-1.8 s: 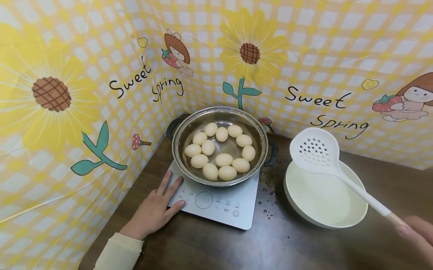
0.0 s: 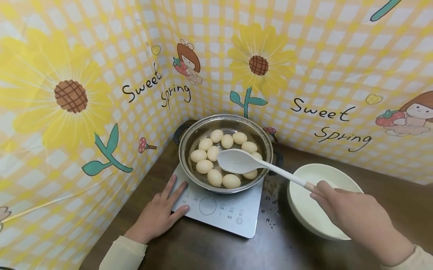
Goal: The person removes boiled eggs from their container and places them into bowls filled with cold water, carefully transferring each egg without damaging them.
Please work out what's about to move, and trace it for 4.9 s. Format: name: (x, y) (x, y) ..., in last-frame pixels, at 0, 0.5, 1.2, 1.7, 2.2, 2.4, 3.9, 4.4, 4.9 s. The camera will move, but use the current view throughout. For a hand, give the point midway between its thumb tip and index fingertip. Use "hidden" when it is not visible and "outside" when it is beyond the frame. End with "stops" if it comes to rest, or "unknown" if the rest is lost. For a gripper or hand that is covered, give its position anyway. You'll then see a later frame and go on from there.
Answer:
white slotted spoon: (261, 164) (257, 170) (258, 172) (253, 172) (256, 170) (262, 166) (342, 185) (351, 187) (359, 189)
pale boiled egg: (231, 181) (231, 181) (226, 181) (222, 178) (228, 163) (232, 160) (314, 169) (314, 186) (313, 203)
right hand: (308, 199) (304, 198) (309, 187) (300, 183) (307, 183) (313, 182) (406, 221) unknown

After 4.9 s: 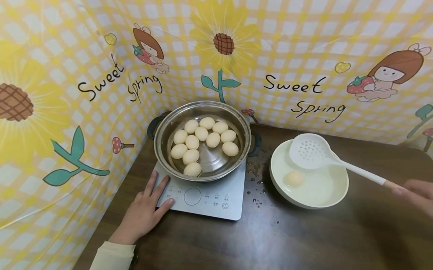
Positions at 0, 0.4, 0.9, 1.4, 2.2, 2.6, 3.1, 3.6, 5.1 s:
white slotted spoon: (336, 161) (336, 154) (333, 149) (304, 139) (258, 131) (256, 129) (250, 138) (246, 148) (233, 158)
pale boiled egg: (230, 149) (230, 149) (230, 149) (230, 149) (230, 149) (230, 149) (229, 154) (224, 166) (205, 163)
right hand: (387, 191) (389, 187) (386, 186) (359, 175) (306, 159) (302, 159) (294, 160) (290, 163) (275, 166)

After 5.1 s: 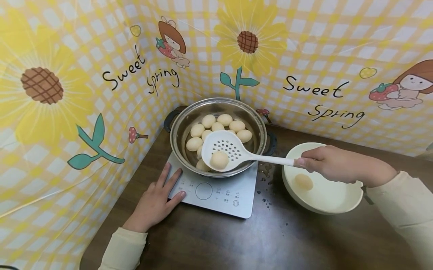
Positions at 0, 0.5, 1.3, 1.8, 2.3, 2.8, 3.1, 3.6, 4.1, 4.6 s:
white slotted spoon: (249, 156) (257, 154) (313, 160) (344, 172) (356, 166) (368, 151) (357, 152) (298, 137) (243, 148) (243, 151)
pale boiled egg: (219, 160) (228, 146) (300, 151) (331, 163) (324, 160) (306, 176) stops
right hand: (292, 167) (306, 170) (362, 188) (390, 210) (395, 205) (404, 195) (393, 196) (339, 181) (284, 176) (284, 174)

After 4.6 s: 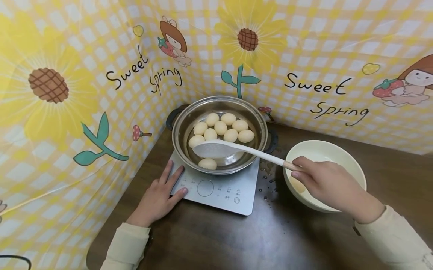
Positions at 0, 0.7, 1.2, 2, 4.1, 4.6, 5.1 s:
white slotted spoon: (243, 149) (240, 155) (240, 157) (250, 156) hidden (338, 136) (241, 139)
pale boiled egg: (208, 164) (214, 162) (213, 162) (224, 156) (304, 156) stops
right hand: (284, 172) (282, 174) (284, 173) (303, 172) unknown

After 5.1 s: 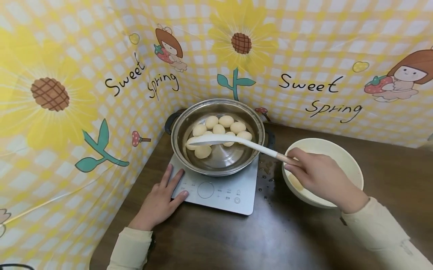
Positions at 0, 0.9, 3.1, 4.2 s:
white slotted spoon: (237, 140) (241, 154) (340, 159) (280, 128)
pale boiled egg: (203, 151) (210, 165) (308, 157) (326, 164)
right hand: (278, 165) (281, 172) (392, 198) (325, 165)

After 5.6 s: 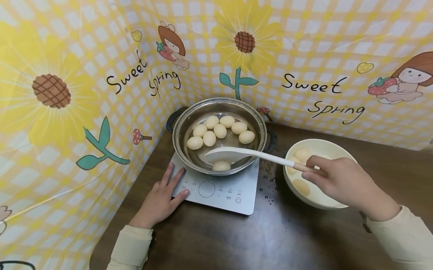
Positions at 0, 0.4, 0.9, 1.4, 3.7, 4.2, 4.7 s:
white slotted spoon: (249, 152) (248, 155) (242, 156) (243, 154) hidden hidden (358, 146)
pale boiled egg: (221, 166) (220, 165) (215, 164) (215, 156) hidden (335, 162) (335, 162)
right hand: (295, 174) (295, 173) (287, 167) (289, 167) unknown

